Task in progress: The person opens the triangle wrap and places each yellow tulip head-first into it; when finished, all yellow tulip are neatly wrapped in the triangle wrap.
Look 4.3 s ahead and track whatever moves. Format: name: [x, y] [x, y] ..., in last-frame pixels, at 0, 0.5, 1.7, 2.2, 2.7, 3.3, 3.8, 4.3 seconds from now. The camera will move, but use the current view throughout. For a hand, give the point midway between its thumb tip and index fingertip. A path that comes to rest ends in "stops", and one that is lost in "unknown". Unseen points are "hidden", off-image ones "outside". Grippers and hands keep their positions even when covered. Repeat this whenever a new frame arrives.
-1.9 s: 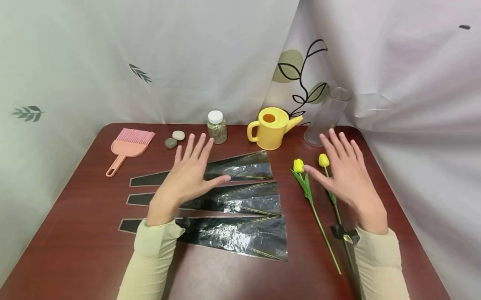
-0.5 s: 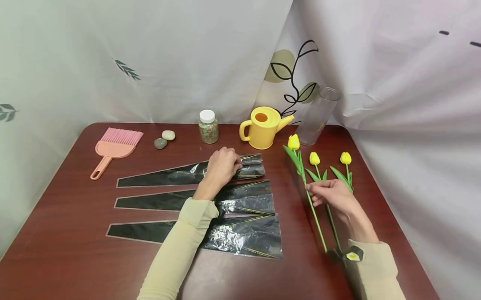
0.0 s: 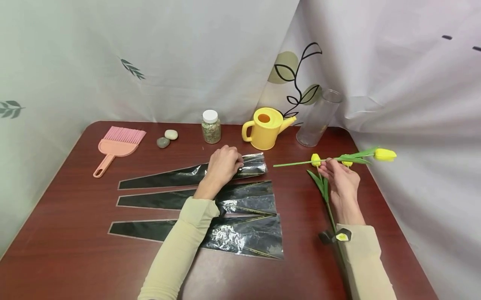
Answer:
yellow tulip: [338, 160] [283, 160] [263, 168] [257, 169] [247, 169] stops
right hand: [324, 160] [277, 161] [290, 163] [289, 166] [274, 166] [272, 159] [285, 164] [282, 163]

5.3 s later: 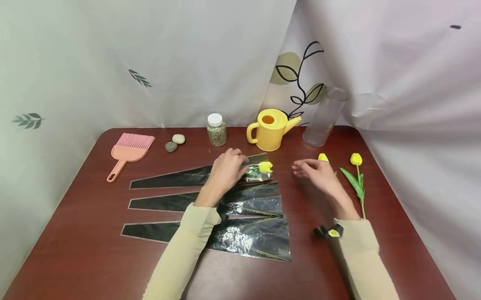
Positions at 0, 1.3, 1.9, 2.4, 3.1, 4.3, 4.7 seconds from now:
yellow tulip: [325, 160] [336, 206] [334, 206] [336, 187] [327, 183] [284, 191] [285, 190]
left hand: [246, 168] [256, 199] [257, 196] stops
right hand: [295, 165] [337, 212] [335, 210] [338, 189] [321, 185] [314, 182] [315, 185]

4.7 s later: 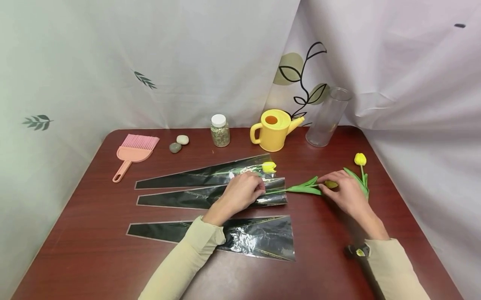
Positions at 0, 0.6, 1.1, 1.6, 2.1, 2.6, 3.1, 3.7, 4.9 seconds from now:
yellow tulip: [289, 190] [288, 191] [264, 196] [263, 196] [262, 196] [255, 197] [236, 197] stops
yellow tulip: [367, 198] [367, 198] [367, 198] [367, 198] [367, 198] [367, 198] [367, 198] [377, 209] [365, 204]
left hand: [261, 194] [261, 193] [265, 192] [265, 192] [264, 192] [265, 192] [270, 195] [281, 244] [284, 229]
right hand: [318, 185] [320, 188] [289, 195] [310, 180] [314, 187] [298, 184] [337, 186] [367, 210] [358, 203]

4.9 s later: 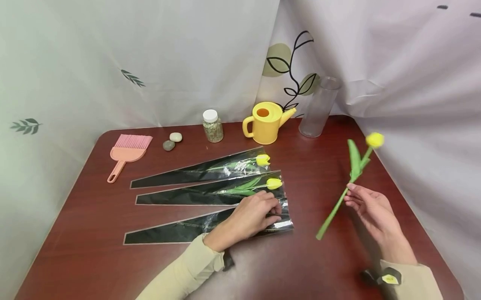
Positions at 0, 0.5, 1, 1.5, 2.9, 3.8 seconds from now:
yellow tulip: [349, 187] [341, 193] [299, 210] [284, 213] [265, 220] [259, 223]
right hand: [349, 190] [339, 195] [298, 212] [302, 210] [299, 221] [322, 205]

